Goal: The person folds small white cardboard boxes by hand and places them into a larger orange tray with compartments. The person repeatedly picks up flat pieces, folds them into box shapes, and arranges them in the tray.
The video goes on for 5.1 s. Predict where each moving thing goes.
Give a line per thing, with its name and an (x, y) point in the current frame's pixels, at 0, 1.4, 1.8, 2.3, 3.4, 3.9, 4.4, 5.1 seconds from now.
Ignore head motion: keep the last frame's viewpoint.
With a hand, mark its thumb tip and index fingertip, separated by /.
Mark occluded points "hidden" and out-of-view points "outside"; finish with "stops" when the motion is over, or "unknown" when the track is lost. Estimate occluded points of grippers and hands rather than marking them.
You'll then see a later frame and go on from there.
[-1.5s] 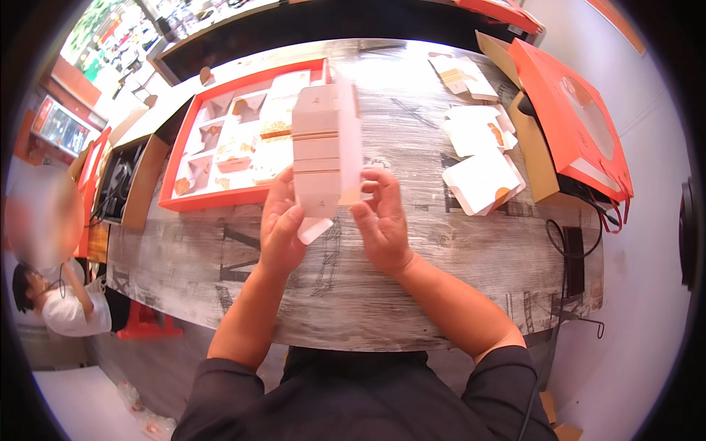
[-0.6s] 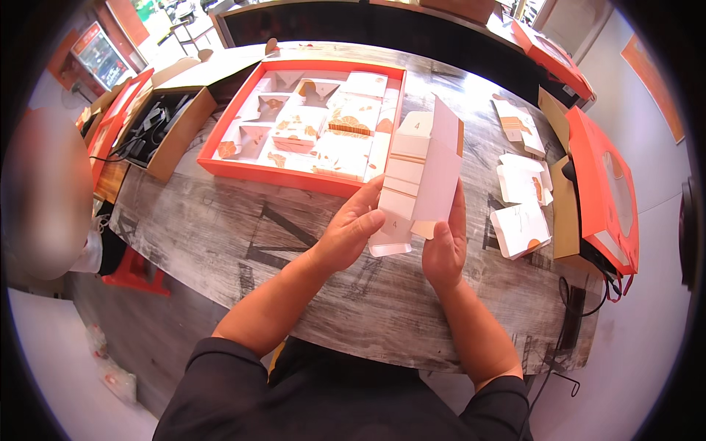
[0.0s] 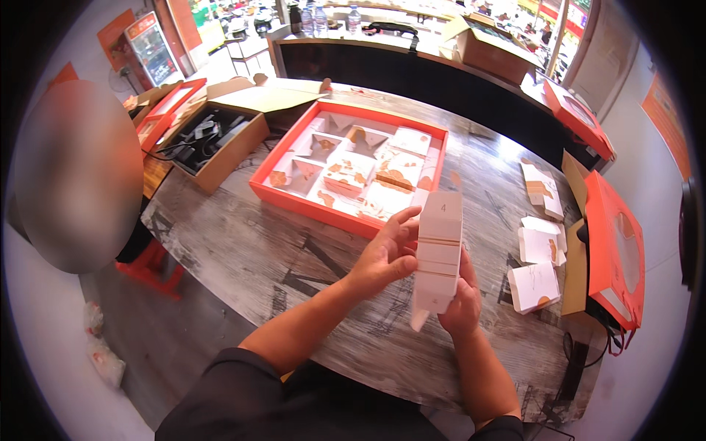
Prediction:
small white cardboard box: (439, 254) (436, 263) (429, 280) (424, 289) stops
left hand: (414, 260)/(423, 208) (425, 263)/(428, 222) (425, 261)/(420, 242) (426, 265)/(412, 261) (429, 263)/(421, 257) (428, 256)/(418, 241) (434, 252)/(434, 239) (430, 251)/(430, 239)
right hand: (455, 282)/(450, 240) (459, 276)/(473, 235) (462, 276)/(462, 250) (456, 275)/(451, 274) (465, 277)/(452, 266) (469, 279)/(462, 257) (471, 270)/(467, 255) (462, 272)/(462, 259)

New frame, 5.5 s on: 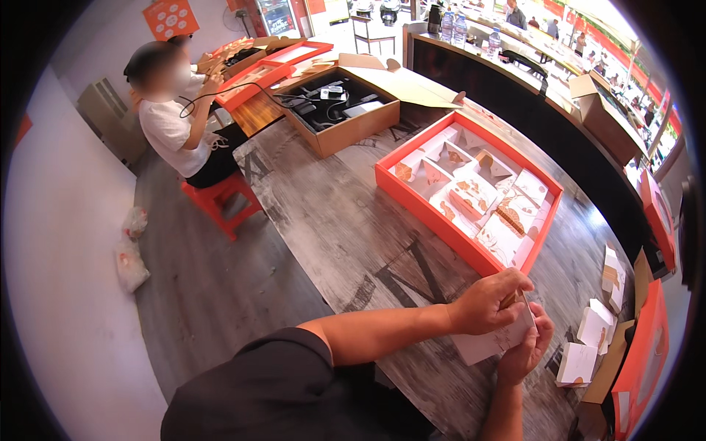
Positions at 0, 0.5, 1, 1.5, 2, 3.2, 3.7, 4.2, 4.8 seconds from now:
left hand: (516, 306)/(526, 287) (517, 309)/(529, 284) (518, 309)/(530, 283) (516, 309)/(531, 285) (513, 311)/(532, 294) (515, 300)/(534, 282) (520, 296)/(527, 298) (520, 303)/(521, 306) (518, 271)/(523, 284)
right hand: (531, 329)/(534, 320) (538, 328)/(538, 321) (540, 329)/(540, 322) (542, 328)/(542, 322) (542, 329)/(540, 323) (530, 327)/(530, 321) (526, 331)/(540, 310) (528, 327)/(532, 311) (530, 330)/(551, 302)

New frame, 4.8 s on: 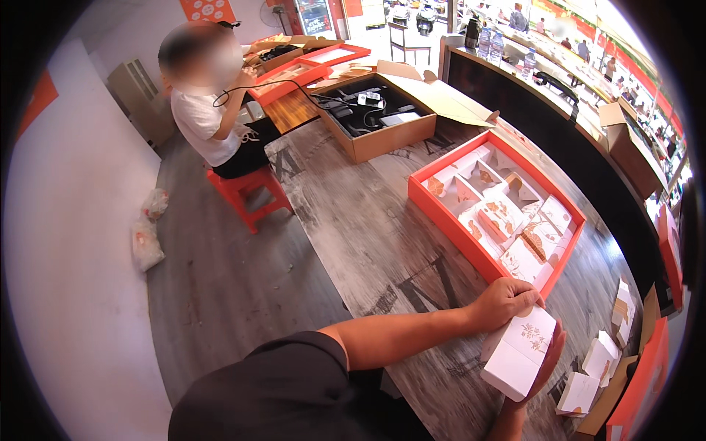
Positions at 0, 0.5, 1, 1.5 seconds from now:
small white cardboard box: (520, 352) (521, 352) (557, 336) (558, 325)
left hand: (536, 296)/(538, 309) (540, 294)/(535, 318) (541, 337)/(555, 298) (539, 337)/(564, 292)
right hand: (540, 356)/(563, 330) (516, 356)/(551, 339) (538, 360)/(549, 343) (541, 354)/(558, 337)

